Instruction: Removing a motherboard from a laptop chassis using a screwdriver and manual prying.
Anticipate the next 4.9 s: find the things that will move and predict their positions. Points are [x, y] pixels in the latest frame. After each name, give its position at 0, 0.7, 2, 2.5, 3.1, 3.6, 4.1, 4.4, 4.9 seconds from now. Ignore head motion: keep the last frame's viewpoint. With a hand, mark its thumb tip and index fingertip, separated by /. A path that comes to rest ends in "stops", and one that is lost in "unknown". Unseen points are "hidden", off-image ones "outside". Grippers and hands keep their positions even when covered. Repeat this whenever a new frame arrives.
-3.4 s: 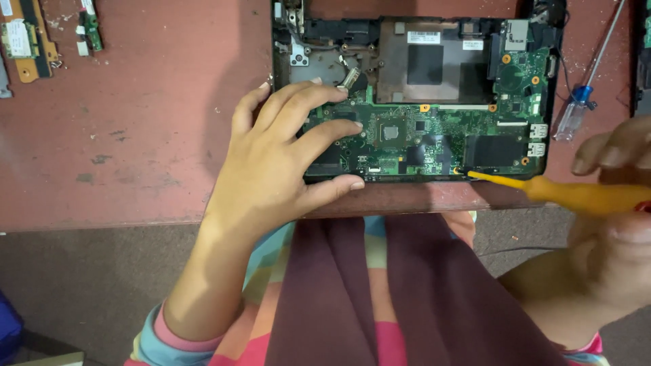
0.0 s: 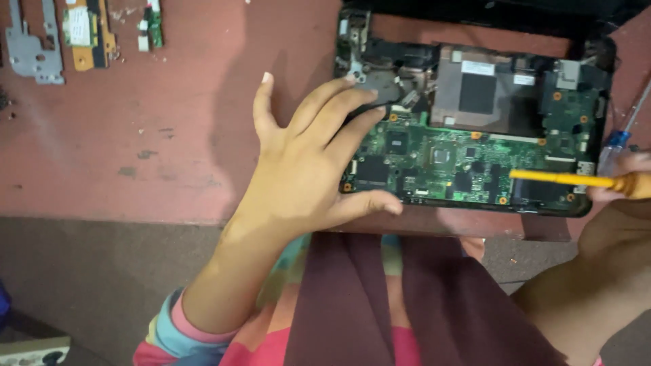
yellow screwdriver with red cap: [629, 184] [507, 214] [496, 231] [482, 230] hidden hidden [390, 230] [390, 250] [414, 223]
left hand: [407, 207]/[381, 112] [369, 204]/[386, 116] [369, 202]/[385, 116] [369, 203]/[387, 115] [380, 220]/[346, 143] [457, 191]/[438, 217] [411, 221]/[425, 215] [457, 235]/[448, 243] [450, 250]/[479, 252]
right hand: [595, 187]/[604, 186] [486, 246]/[499, 197] [469, 266]/[484, 204] [462, 239]/[473, 234] [457, 194]/[440, 176] [594, 129]/[636, 84] [579, 130]/[618, 83] [581, 128]/[617, 80] [574, 134]/[644, 84]

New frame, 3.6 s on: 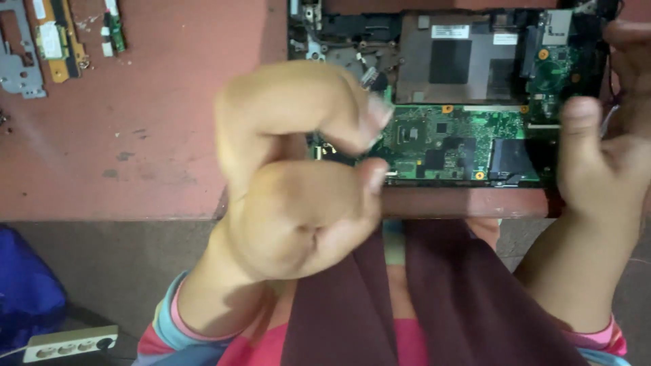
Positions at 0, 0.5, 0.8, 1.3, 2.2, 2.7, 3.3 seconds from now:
yellow screwdriver with red cap: hidden [317, 213] [326, 233] [339, 204] [351, 178] [334, 216] [346, 193]
left hand: [394, 168]/[362, 197] [346, 202]/[348, 196] [402, 215]/[380, 224] [377, 231]/[406, 231] [387, 240]/[391, 236] [345, 212]/[385, 191] [334, 236]/[384, 227]
right hand: [581, 90]/[623, 33] [562, 93]/[603, 34] [564, 89]/[602, 31] [559, 98]/[632, 32] [546, 97]/[603, 34] [539, 97]/[629, 41] [535, 99]/[626, 42]

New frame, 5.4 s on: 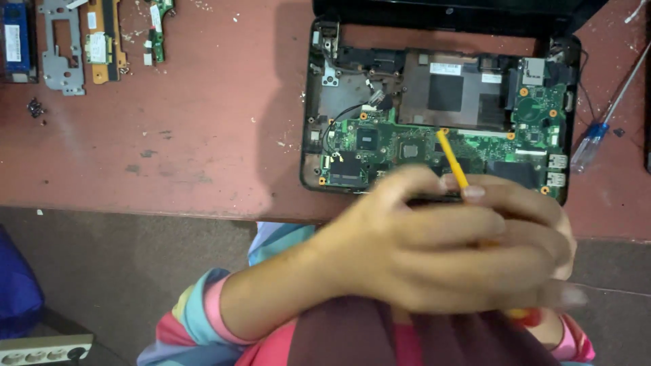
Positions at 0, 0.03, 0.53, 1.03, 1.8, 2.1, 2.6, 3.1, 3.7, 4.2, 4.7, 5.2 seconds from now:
yellow screwdriver with red cap: [486, 234] [489, 230] [503, 256] [568, 203] [591, 162] [540, 188] [507, 189] [502, 183] stops
small black bracket: hidden hidden hidden [367, 193] [367, 193] [367, 193] [367, 193] [366, 189] hidden hidden hidden [133, 79]
left hand: [430, 180]/[437, 150] [418, 168]/[427, 138] [383, 177]/[389, 163] [177, 100]/[168, 91] [210, 126]/[200, 104] [359, 197]/[354, 173] [359, 192]/[359, 183] [351, 193]/[358, 186] [350, 186]/[360, 183] [346, 192]/[361, 169] [353, 196]/[370, 163] [106, 85]/[109, 70]
right hand: [546, 195]/[574, 196] [574, 191]/[603, 190] [482, 264]/[525, 257] [555, 221]/[570, 184] [595, 180]/[591, 157] [549, 196]/[564, 161] [506, 187]/[529, 167] [505, 183]/[525, 161] [507, 182]/[527, 159] [507, 186]/[528, 165] [505, 191]/[526, 165] [507, 181]/[524, 161]

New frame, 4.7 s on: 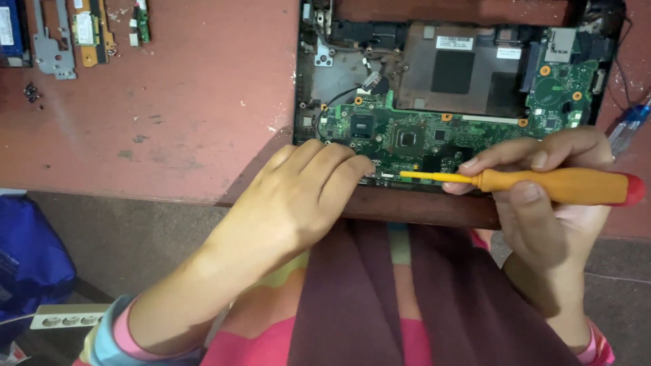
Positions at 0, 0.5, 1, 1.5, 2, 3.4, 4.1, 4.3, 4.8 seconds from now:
yellow screwdriver with red cap: [519, 183] [518, 178] [517, 177] outside outside outside outside outside outside
small black bracket: hidden [112, 62] [132, 75] [140, 85] stops
left hand: [347, 193]/[366, 156] [83, 70]/[84, 53] [106, 80]/[111, 63] [381, 199]/[377, 123] [388, 197]/[378, 128] stops
right hand: [521, 188]/[546, 159] [523, 177]/[544, 153] [532, 177]/[553, 150] outside outside outside outside outside [615, 270]/outside

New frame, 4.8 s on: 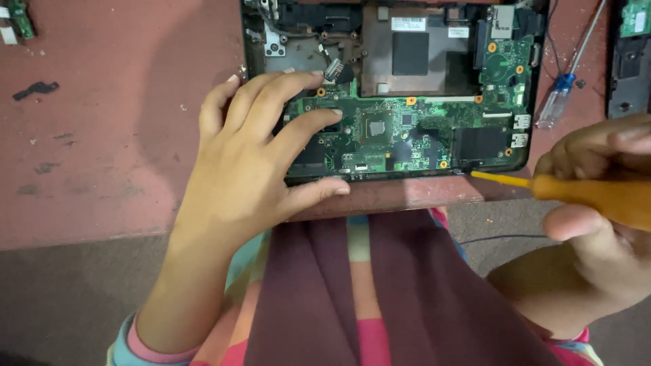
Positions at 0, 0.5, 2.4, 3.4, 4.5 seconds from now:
yellow screwdriver with red cap: [580, 192] [577, 188] [585, 184] [586, 179] [587, 197]
right hand: [552, 230]/[619, 141] [568, 203]/[551, 175] outside/[641, 182] outside/[628, 183] outside/[634, 178]

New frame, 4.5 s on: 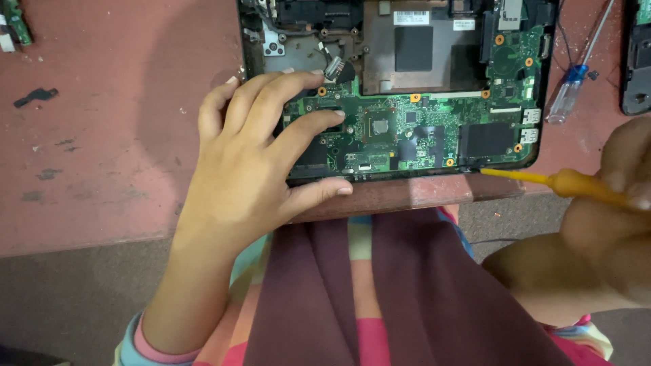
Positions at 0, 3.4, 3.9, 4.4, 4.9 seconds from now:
yellow screwdriver with red cap: [593, 189] [628, 143] [602, 131] [594, 132] [590, 132]
left hand: [350, 188]/[332, 121] [192, 79]/[190, 61] [498, 145]/[492, 139] [501, 149]/[492, 148] [494, 129]/[497, 128]
right hand: outside/[642, 169] outside outside outside outside

